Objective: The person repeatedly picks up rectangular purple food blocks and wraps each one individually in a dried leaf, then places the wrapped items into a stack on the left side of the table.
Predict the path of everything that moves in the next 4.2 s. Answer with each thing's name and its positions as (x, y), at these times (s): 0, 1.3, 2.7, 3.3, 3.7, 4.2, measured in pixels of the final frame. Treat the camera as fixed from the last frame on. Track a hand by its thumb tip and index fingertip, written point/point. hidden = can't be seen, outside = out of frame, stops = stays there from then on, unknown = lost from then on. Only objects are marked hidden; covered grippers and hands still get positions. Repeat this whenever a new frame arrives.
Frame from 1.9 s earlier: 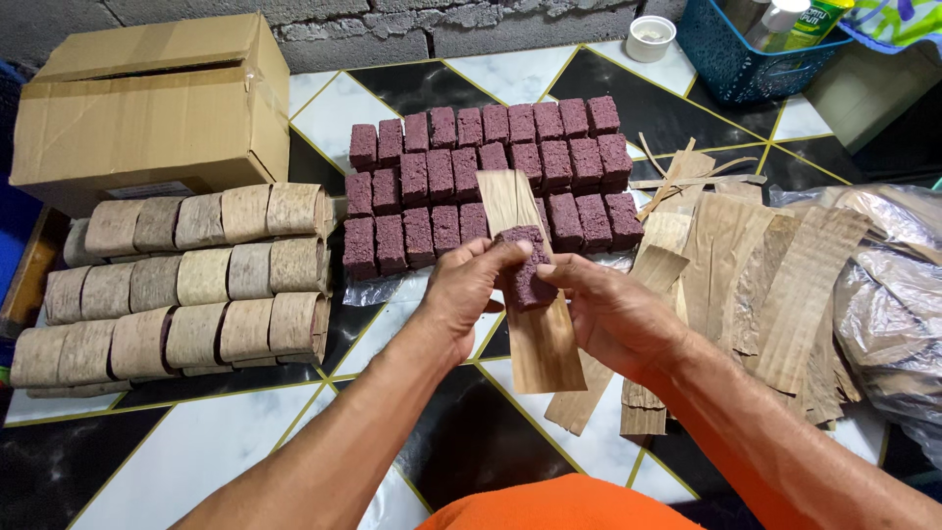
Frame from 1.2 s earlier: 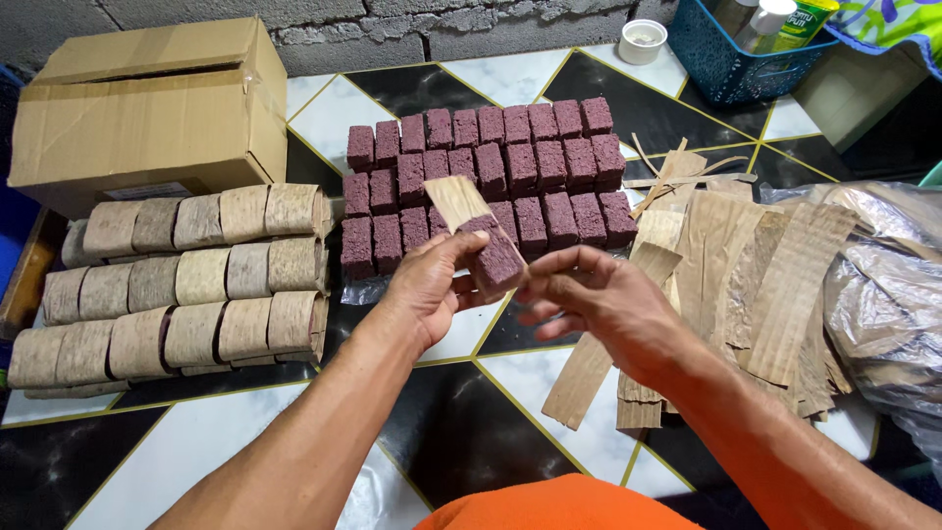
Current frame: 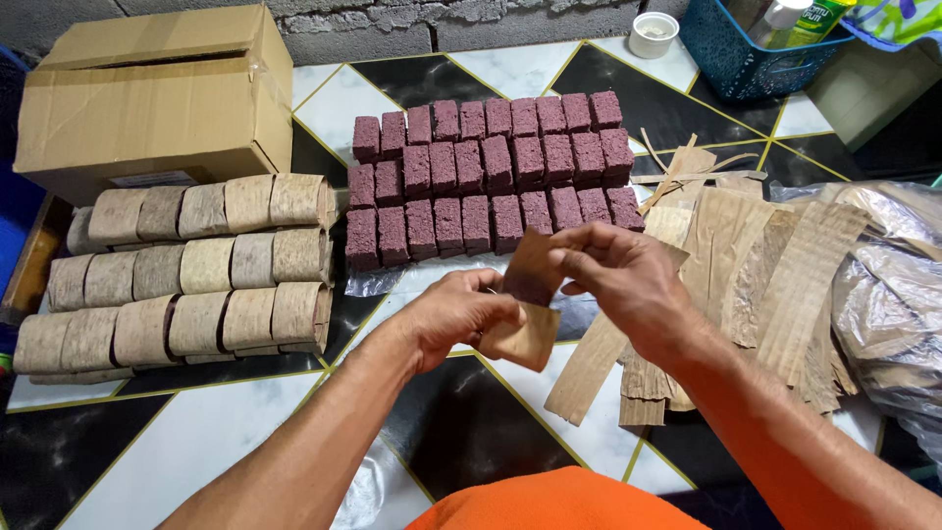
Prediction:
dried leaf wrapper: (525, 312) (525, 294) (57, 207) (90, 217) stops
left hand: (517, 313)/(523, 298) (501, 278)/(487, 290) (56, 200)/(32, 189) (91, 214)/(71, 209) (98, 217)/(80, 211) (94, 221)/(78, 210)
right hand: (560, 258)/(550, 251) (549, 268)/(535, 267) (456, 284)/(455, 286) (432, 286)/(435, 288) (421, 290)/(422, 292) (423, 291)/(423, 294)

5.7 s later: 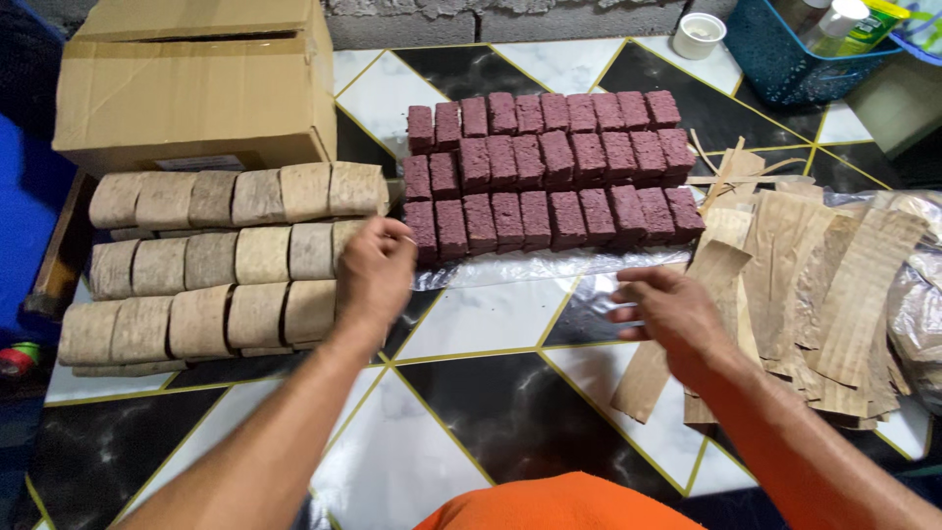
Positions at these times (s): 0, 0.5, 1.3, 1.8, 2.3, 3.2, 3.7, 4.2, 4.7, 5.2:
wrinkled dried leaf strip: (776, 268) (790, 271) (836, 241) (849, 242) (699, 258) (672, 267) (666, 262) (668, 257) (672, 251) (651, 270)
purple food block: (474, 162) (474, 162) (474, 162) (474, 162) (474, 162) (474, 162) (465, 166) (471, 159) (467, 164) (559, 209)
left hand: (406, 243)/(405, 240) (505, 284)/(507, 285) (534, 282)/(535, 286) (539, 284)/(539, 286) (635, 258)/(623, 284) (479, 200)/(454, 161) (451, 193)/(438, 144) (477, 181)/(449, 138) (468, 174)/(438, 145) (571, 206)/(522, 198)
right hand: (628, 288)/(619, 278) (747, 295)/(810, 282) (850, 254)/(859, 241) (845, 258)/(847, 253) (706, 248)/(692, 247) (659, 282)/(660, 284) (658, 279)/(659, 281) (659, 275)/(657, 275) (662, 270)/(662, 269) (640, 280)/(634, 266)

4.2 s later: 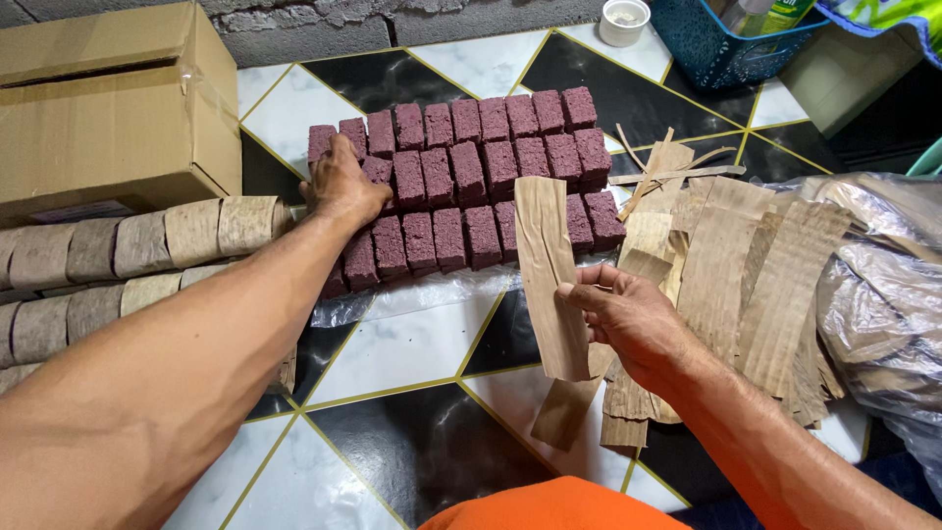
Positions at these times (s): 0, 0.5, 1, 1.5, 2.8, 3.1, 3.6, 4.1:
wrinkled dried leaf strip: (551, 278) (553, 271) (535, 286) (529, 299) (528, 329) (523, 328) (520, 328) (485, 306)
purple food block: (377, 174) (371, 181) (449, 234) (505, 279) (534, 305) (522, 301) (517, 313) (479, 287)
left hand: (388, 196)/(352, 153) (375, 190)/(339, 163) (461, 225)/(415, 219) (521, 285)/(473, 266) (521, 288)/(524, 242) (494, 273)/(476, 244) (524, 295)/(499, 293) (467, 265)/(467, 265)
right hand: (565, 288)/(566, 287) (566, 283)/(569, 280) (546, 295)/(544, 278) (535, 306)/(529, 282) (549, 285)/(528, 289) (553, 286)/(520, 289) (549, 288)/(516, 293) (542, 308)/(517, 295)

